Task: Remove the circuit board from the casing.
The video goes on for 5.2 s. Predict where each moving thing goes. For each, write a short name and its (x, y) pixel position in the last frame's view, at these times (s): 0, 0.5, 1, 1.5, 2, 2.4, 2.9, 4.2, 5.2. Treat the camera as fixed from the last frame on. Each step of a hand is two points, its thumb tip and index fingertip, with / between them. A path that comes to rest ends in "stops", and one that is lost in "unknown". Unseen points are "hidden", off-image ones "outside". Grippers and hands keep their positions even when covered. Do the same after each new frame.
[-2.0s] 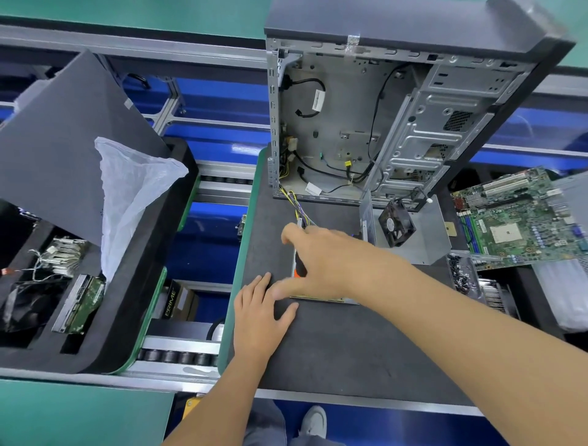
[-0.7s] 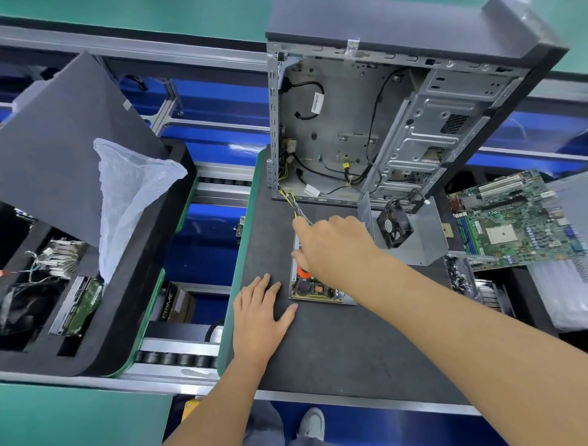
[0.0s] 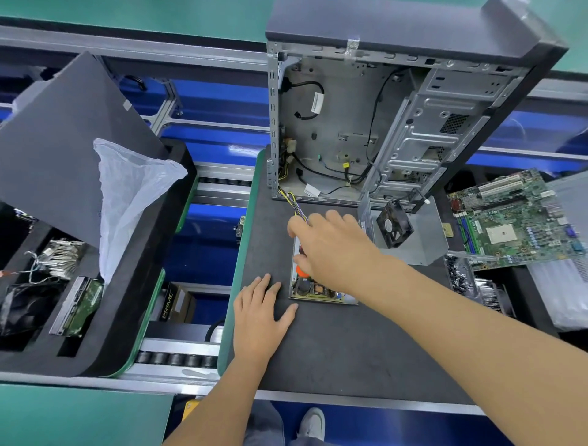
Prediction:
orange and black screwdriver: (301, 271) (296, 275) (298, 272) (300, 275) (299, 277) (301, 276) (304, 275) (346, 279) (349, 289)
left hand: (292, 305)/(277, 285) (293, 304)/(278, 284) (293, 305)/(277, 285) (292, 305)/(277, 286) (292, 304)/(277, 285) (293, 305)/(277, 285) (292, 304)/(276, 285) (287, 308)/(285, 301) (272, 314)/(280, 306)
right hand: (293, 251)/(297, 227) (291, 251)/(294, 232) (302, 260)/(291, 244) (299, 255)/(299, 234) (290, 253)/(294, 239) (294, 249)/(300, 236) (301, 257)/(305, 241) (348, 262)/(360, 265) (352, 270)/(364, 275)

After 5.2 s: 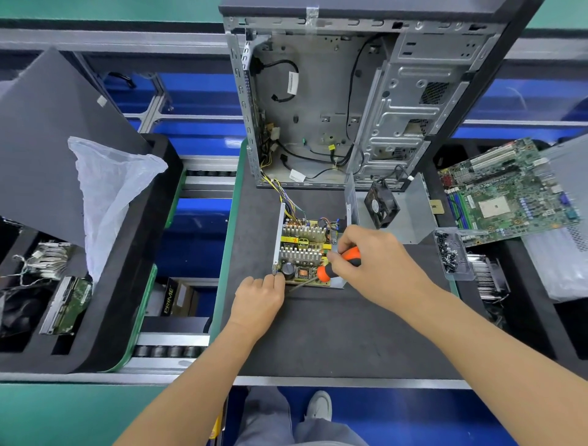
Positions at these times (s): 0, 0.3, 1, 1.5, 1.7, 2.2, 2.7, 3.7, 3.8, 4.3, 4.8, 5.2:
orange and black screwdriver: (328, 271) (334, 267) (445, 288) (454, 298) (457, 294) (447, 281) (381, 233) (303, 217) (314, 214) (338, 235) (312, 246) (304, 245)
yellow power supply circuit board: (304, 252) (304, 252) (304, 252) (304, 252) (304, 252) (305, 246) (290, 251) (281, 253) (282, 248) (287, 231) (225, 248) (225, 248)
grey metal power supply casing: (309, 254) (309, 254) (309, 254) (309, 254) (309, 254) (306, 245) (292, 256) (280, 267) (280, 261) (286, 241) (256, 234) (256, 234)
left hand: (261, 302)/(268, 294) (281, 295)/(279, 292) (368, 312)/(377, 306) (406, 293)/(400, 289) (416, 289)/(408, 289) (348, 258)/(343, 252) (290, 290)/(295, 293) (251, 272)/(218, 268) (246, 255)/(221, 250) (249, 220)/(252, 211) (274, 292)/(274, 290) (278, 282)/(274, 276)
right hand: (329, 252)/(343, 256) (341, 250)/(352, 254) (467, 295)/(468, 302) (477, 305)/(476, 312) (480, 302)/(478, 307) (471, 290)/(470, 295) (399, 250)/(390, 247) (314, 215)/(320, 224) (324, 215)/(329, 225) (343, 241)/(352, 226) (310, 243)/(323, 228) (296, 243)/(313, 228)

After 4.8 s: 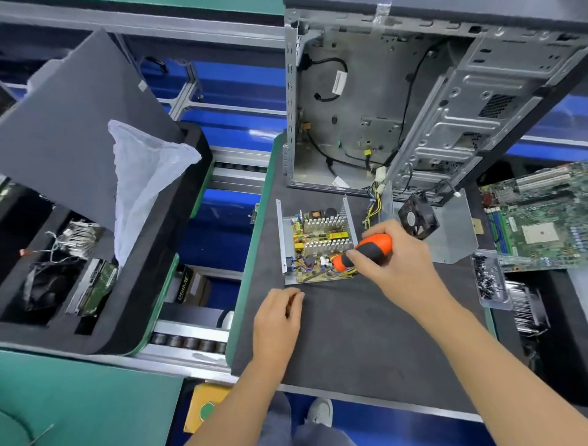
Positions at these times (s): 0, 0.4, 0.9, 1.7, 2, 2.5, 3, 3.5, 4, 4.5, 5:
orange and black screwdriver: (349, 258) (341, 256) (300, 250) (301, 262) (305, 259) (307, 251) (309, 248) (326, 251) (323, 251) (349, 270) (374, 270)
left hand: (298, 298)/(298, 296) (302, 287)/(299, 281) (302, 288)/(299, 289) (304, 287)/(300, 287) (304, 287)/(300, 287) (303, 285)/(299, 288) (303, 286)/(299, 287) (302, 285)/(297, 284) (300, 284)/(297, 286) (299, 282)/(295, 280) (298, 281)/(295, 281)
right hand: (348, 255)/(363, 241) (333, 253)/(351, 239) (264, 245)/(317, 231) (284, 234)/(302, 224) (281, 247)/(310, 225) (286, 261)/(296, 228) (294, 257)/(303, 231) (311, 233)/(344, 211) (304, 248)/(321, 224) (361, 274)/(368, 257) (391, 275)/(402, 261)

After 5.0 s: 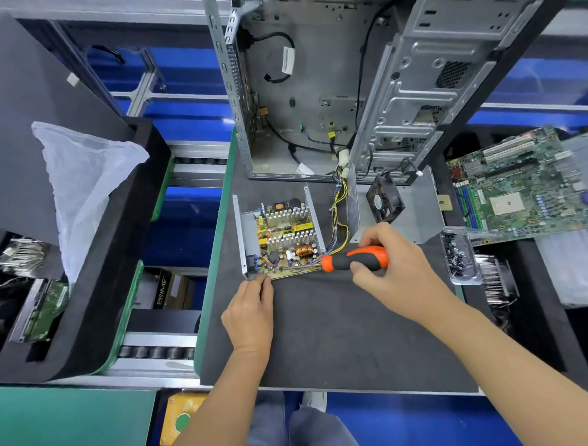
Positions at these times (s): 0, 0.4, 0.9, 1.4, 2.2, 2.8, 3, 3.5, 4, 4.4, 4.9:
orange and black screwdriver: (334, 263) (359, 260) (437, 271) (446, 286) (414, 264) (404, 274) (403, 275) (394, 287) (360, 284) (356, 284) (353, 274)
left hand: (265, 279)/(263, 278) (275, 289)/(272, 285) (363, 301)/(367, 301) (398, 294)/(395, 294) (337, 271)/(323, 231) (321, 258)/(315, 234) (317, 255)/(316, 234) (305, 272)/(295, 264) (306, 261)/(301, 260) stops
right hand: (352, 267)/(361, 252) (392, 258)/(393, 254) (462, 287)/(459, 292) (474, 304)/(469, 308) (449, 270)/(450, 282) (439, 280)/(434, 288) (437, 280)/(432, 287) (432, 285)/(429, 292) (372, 287)/(384, 281) (365, 283)/(378, 282) (339, 275)/(377, 276)

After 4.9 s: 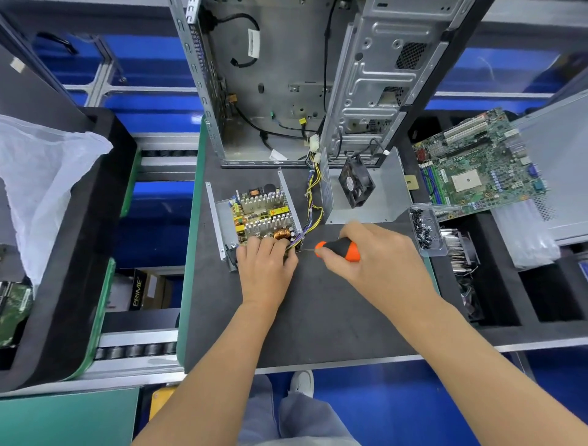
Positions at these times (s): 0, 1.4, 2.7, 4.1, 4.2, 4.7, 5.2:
orange and black screwdriver: (329, 248) (298, 233) (308, 254) (370, 263) (372, 264) (386, 270) (414, 274)
left hand: (286, 245)/(281, 244) (285, 274)/(276, 262) (276, 277)/(270, 262) (291, 253)/(291, 258) (291, 254)/(291, 260) (289, 266)/(290, 268) (295, 276)/(297, 267)
right hand: (315, 249)/(352, 249) (281, 241)/(314, 208) (329, 240)/(330, 219) (373, 263)/(381, 253) (373, 263)/(382, 254) (377, 263)/(388, 257) (401, 266)/(406, 264)

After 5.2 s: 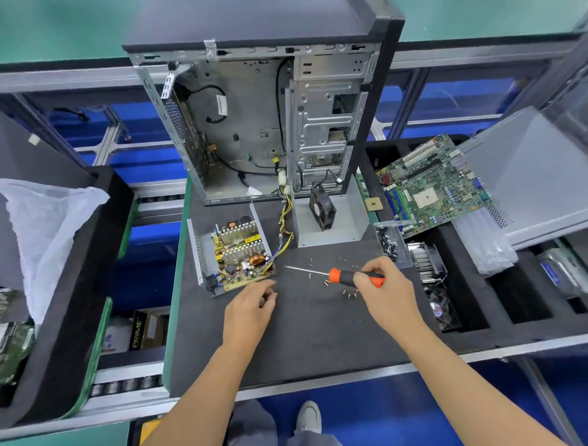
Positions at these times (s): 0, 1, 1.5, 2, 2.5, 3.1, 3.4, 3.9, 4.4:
orange and black screwdriver: (338, 276) (401, 288) (395, 285) (389, 291) (292, 227) stops
yellow power supply circuit board: (240, 253) (240, 253) (240, 253) (240, 253) (234, 256) (242, 263) (244, 266) (247, 295) (264, 303)
grey metal power supply casing: (230, 252) (230, 252) (230, 252) (230, 252) (209, 257) (204, 242) (205, 243) (228, 237) (214, 238)
left hand: (271, 297)/(273, 288) (352, 280)/(347, 284) (319, 286)/(316, 288) (215, 296)/(231, 310) (187, 227)/(183, 219) (197, 233)/(191, 224) (197, 235)/(194, 230) (195, 235)/(194, 222) (169, 244)/(156, 242)
right hand: (358, 277)/(361, 275) (411, 308)/(412, 308) (393, 309)/(403, 312) (378, 305)/(398, 309) (236, 269)/(237, 229) (236, 249)/(230, 226) (234, 252)/(228, 233) (241, 278)/(233, 261) (281, 286)/(254, 273)

